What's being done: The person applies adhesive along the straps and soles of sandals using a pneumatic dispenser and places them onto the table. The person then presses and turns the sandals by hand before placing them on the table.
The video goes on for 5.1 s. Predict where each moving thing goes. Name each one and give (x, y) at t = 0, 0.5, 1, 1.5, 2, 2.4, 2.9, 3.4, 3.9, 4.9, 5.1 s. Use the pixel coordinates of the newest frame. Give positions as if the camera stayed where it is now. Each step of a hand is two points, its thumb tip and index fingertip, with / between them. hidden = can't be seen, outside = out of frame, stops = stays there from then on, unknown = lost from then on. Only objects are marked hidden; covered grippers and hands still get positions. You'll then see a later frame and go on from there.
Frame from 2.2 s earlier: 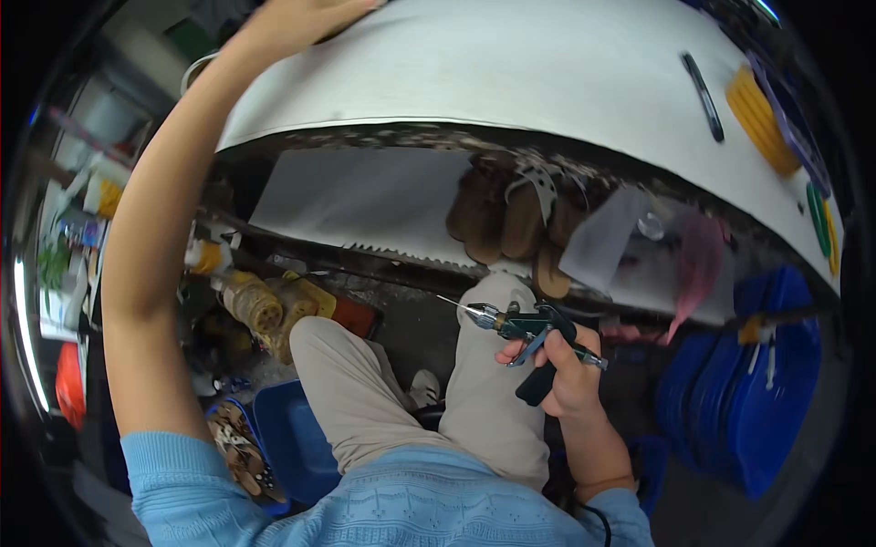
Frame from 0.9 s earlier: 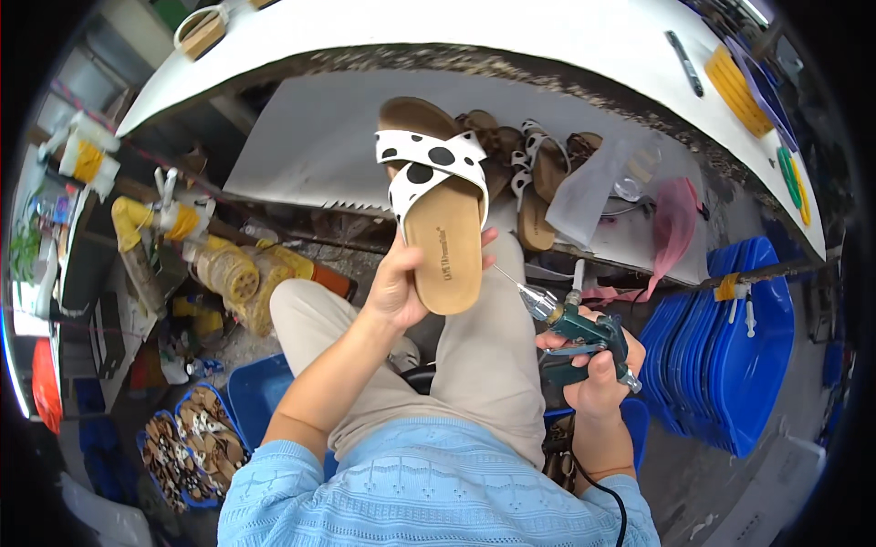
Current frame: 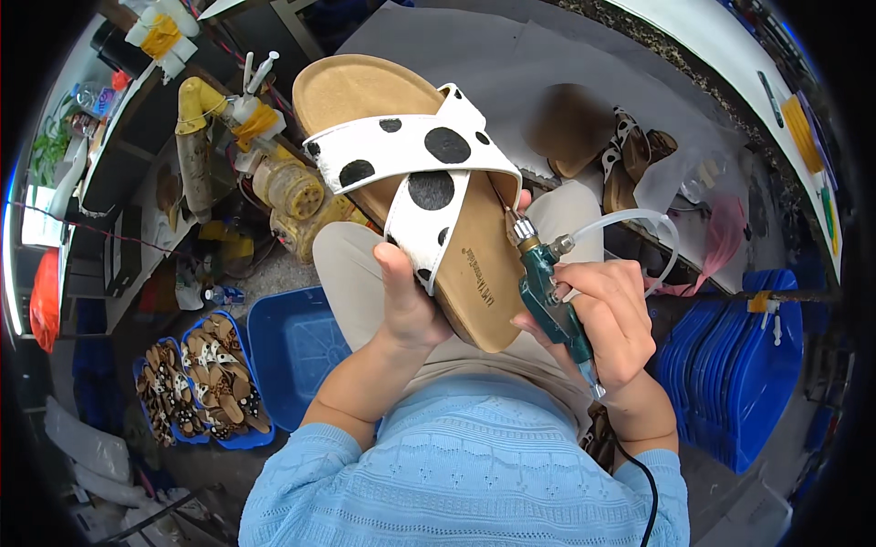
green pneumatic glue gun: (550, 298) (547, 306) (544, 318) (578, 338) (466, 354) (448, 348) (452, 343) (468, 355) (573, 351) (551, 274) (551, 277)
white sandal with black spots: (418, 198) (419, 200) (413, 205) (392, 198) (431, 197) (426, 193) (429, 195) (437, 198) (414, 202) (424, 258) (425, 256)
left hand: (337, 254)/(483, 162) (336, 250)/(481, 160) (326, 255)/(467, 162) (320, 234)/(432, 150) (322, 198)/(473, 135) (311, 199)/(452, 126) (314, 197)/(465, 134) (325, 193)/(467, 128) (300, 203)/(431, 130) (332, 185)/(467, 146) (330, 176)/(473, 142)
right hand: (521, 315)/(569, 304) (533, 336)/(574, 315) (546, 363)/(574, 328) (539, 370)/(586, 353) (478, 377)/(514, 345) (487, 387)/(504, 345) (476, 390)/(505, 339) (494, 394)/(524, 348) (539, 403)/(588, 358) (520, 290)/(575, 282) (521, 297)/(578, 286)

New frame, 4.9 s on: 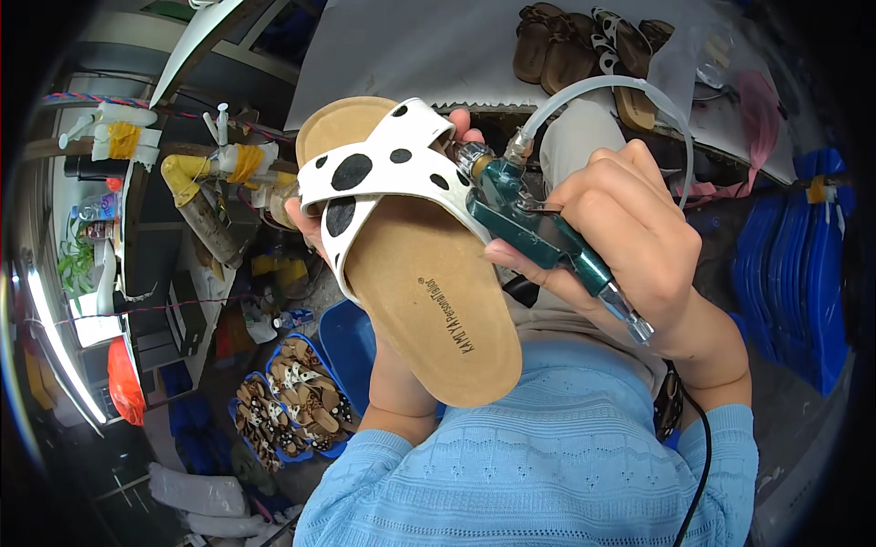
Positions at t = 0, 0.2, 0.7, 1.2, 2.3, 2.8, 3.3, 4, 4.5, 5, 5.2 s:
green pneumatic glue gun: (537, 226) (539, 229) (541, 223) (550, 222) (472, 276) (456, 295) (455, 293) (612, 231) (745, 143) (711, 123) (702, 125)
white sandal with black spots: (404, 246) (405, 245) (409, 243) (416, 241) (436, 193) (434, 200) (436, 198) (410, 204) hidden hidden hidden
left hand: (286, 213)/(404, 114) (281, 205)/(407, 108) (287, 209)/(411, 115) (299, 203)/(423, 118) (333, 205)/(453, 142) (335, 204)/(465, 145) (332, 206)/(475, 143) (328, 216)/(407, 118) unknown
right hand: (508, 254)/(567, 228) (512, 262)/(574, 231) (518, 252)/(580, 233) (521, 258)/(569, 229) (458, 329)/(495, 280) (462, 335)/(501, 300) (494, 316)/(505, 297) (645, 276)/(607, 240) (801, 175)/(737, 199) (747, 142)/(707, 166) (735, 136)/(705, 167)

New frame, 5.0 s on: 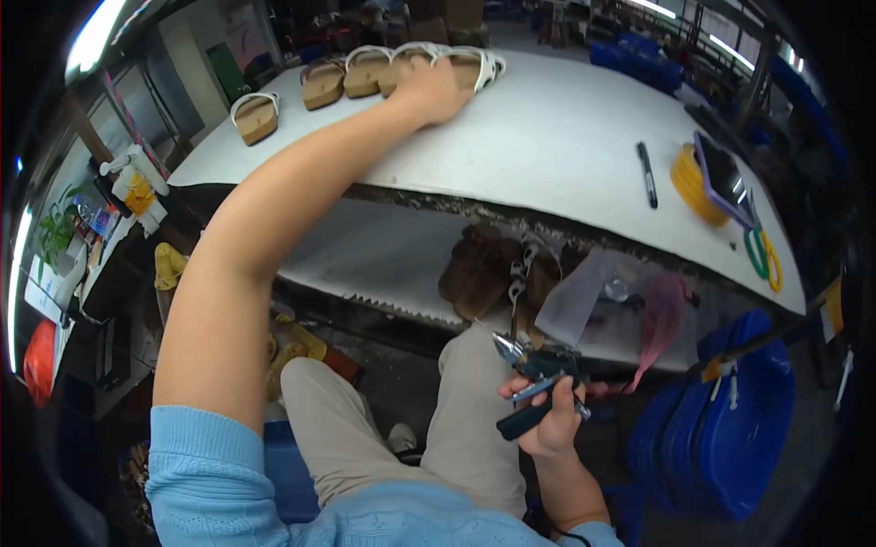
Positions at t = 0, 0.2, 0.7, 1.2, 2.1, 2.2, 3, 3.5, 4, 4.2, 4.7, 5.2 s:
green pneumatic glue gun: (545, 368) (540, 368) (549, 364) (537, 380) (400, 436) (398, 439) (397, 450) (420, 438) (345, 464) (322, 467) (310, 466) (320, 476)
white sandal with black spots: (468, 71) (487, 72) (454, 103) hidden hidden hidden hidden hidden hidden hidden hidden hidden
leopard-print cross-strap sandal: (463, 263) (463, 263) (473, 250) (423, 286) (321, 357) (318, 360) (310, 359) (310, 359) (323, 357) (310, 359) stops
left hand: (470, 93)/(436, 63) (494, 82)/(461, 49) (485, 278)/(470, 260) (413, 287)/(418, 270) (260, 369)/(336, 334) (258, 372)/(332, 334) (249, 374)/(320, 334) (254, 373)/(326, 335) (260, 364)/(348, 333) (249, 362)/(340, 329) (238, 366)/(335, 329) (240, 370)/(338, 326)
right hand: (570, 382)/(537, 397) (565, 376)/(538, 397) (566, 374)/(543, 397) (560, 391)/(536, 409) (382, 444)/(406, 441) (383, 447)/(403, 444) (391, 469)/(407, 460) (393, 459)/(419, 449) (342, 484)/(361, 468) (347, 490)/(351, 475) (342, 496)/(341, 471) (345, 505)/(351, 475)

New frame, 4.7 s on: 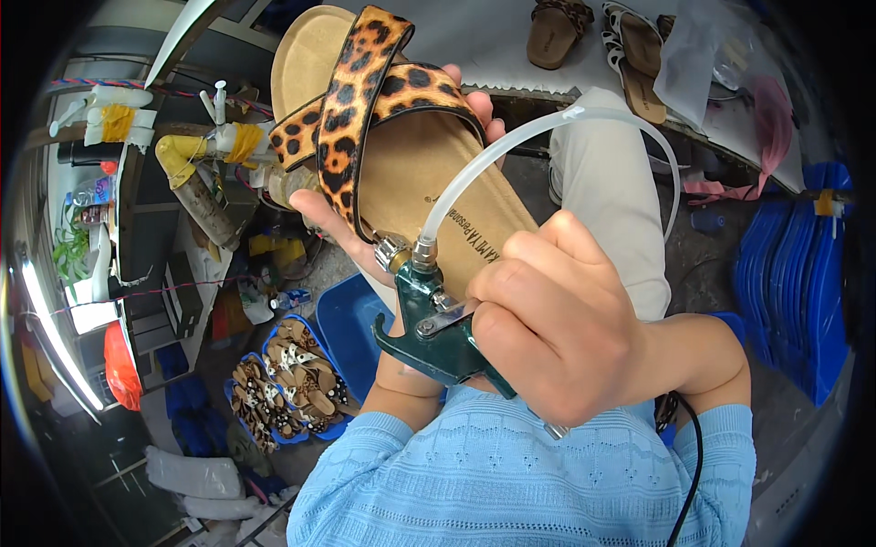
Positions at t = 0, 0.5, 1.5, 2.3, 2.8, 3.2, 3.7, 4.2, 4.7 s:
green pneumatic glue gun: (441, 325) (461, 339) (546, 312) (592, 193) (609, 199) (607, 200) (604, 200) (594, 206) (611, 204)
leopard-print cross-strap sandal: (390, 144) (391, 142) (403, 141) (451, 201) (463, 200) (459, 199) (464, 208) (457, 219) (465, 222)
left hand: (278, 203)/(431, 71) (279, 202)/(435, 65) (321, 205)/(424, 107) (318, 210)/(415, 129) (351, 220)/(454, 143) (352, 217)/(444, 141) (343, 198)/(440, 137) (331, 172)/(477, 99) (333, 170)/(482, 95)
right hand: (503, 363)/(501, 319) (508, 379)/(519, 324) (519, 351)/(563, 310) (549, 230)/(596, 198) (561, 242)/(601, 187) (558, 236)/(600, 190) (561, 231)/(600, 209) (553, 229)/(603, 210) (570, 229)/(610, 216)

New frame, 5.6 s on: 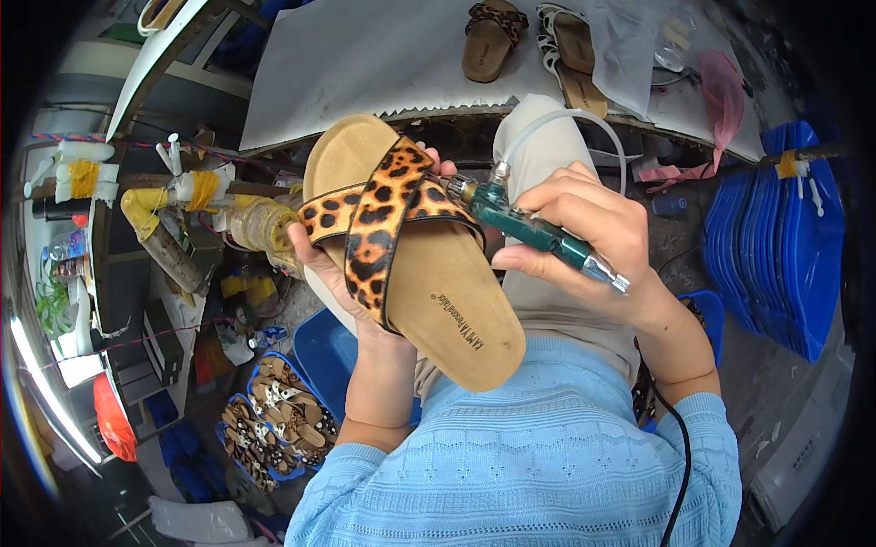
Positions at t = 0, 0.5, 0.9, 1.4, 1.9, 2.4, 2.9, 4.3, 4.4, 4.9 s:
green pneumatic glue gun: (527, 227) (543, 297) (453, 297) (436, 293) (427, 310) (437, 299) (472, 303) (665, 133) (659, 142) (651, 138)
leopard-print cross-strap sandal: (405, 246) (424, 222) (413, 204) (414, 197) (413, 199) (411, 197) (390, 197) (188, 7) (176, 17) (162, 45)
left hand: (281, 229)/(394, 141) (288, 214)/(396, 144) (294, 222)/(396, 160) (306, 229)/(419, 170) (288, 233)/(374, 176) (310, 219)/(386, 171) (291, 214)/(340, 157) (170, 22)/(145, 24) (167, 32)/(144, 29) (471, 54)/(444, 41)
right hand: (498, 263)/(531, 234) (517, 374)/(551, 306) (437, 348)/(474, 301) (421, 342)/(450, 294) (446, 347)/(467, 314) (445, 337)/(462, 302) (454, 340)/(486, 298) (663, 152)/(631, 131) (665, 153)/(632, 136) (648, 152)/(631, 143)

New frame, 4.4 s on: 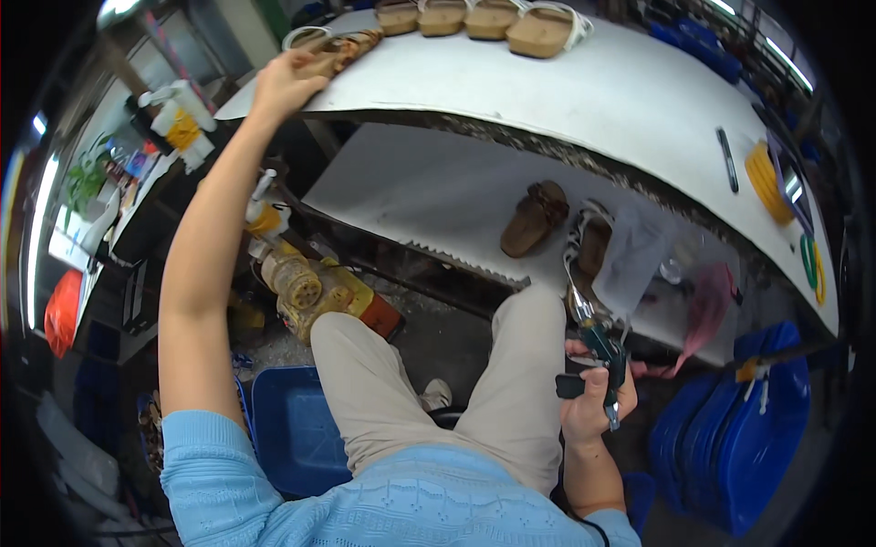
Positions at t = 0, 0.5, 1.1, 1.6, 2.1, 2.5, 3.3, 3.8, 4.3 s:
green pneumatic glue gun: (604, 356) (603, 350) (579, 364) (505, 377) (497, 392) (493, 401) (490, 414) (513, 403) (453, 423)
leopard-print cross-strap sandal: (328, 56) (307, 72) stops
leopard-print cross-strap sandal: (534, 219) (534, 219) (514, 245) (427, 297) (395, 323) (388, 329) (386, 327) (395, 328) (415, 317)
left hand: (322, 79)/(307, 56) (519, 226)/(504, 205) (509, 260)/(512, 238) (366, 295)/(457, 275) (343, 309)/(448, 277) (331, 317)/(445, 283) (307, 311)/(432, 275) (318, 308)/(443, 289) (340, 308)/(456, 277)
right hand: (601, 365)/(590, 346) (593, 360)/(590, 349) (566, 374)/(570, 362) (475, 392)/(510, 386) (469, 401)/(500, 400) (465, 407)/(498, 408) (463, 425)/(497, 424) (482, 417)/(506, 412) (435, 435)/(471, 426)

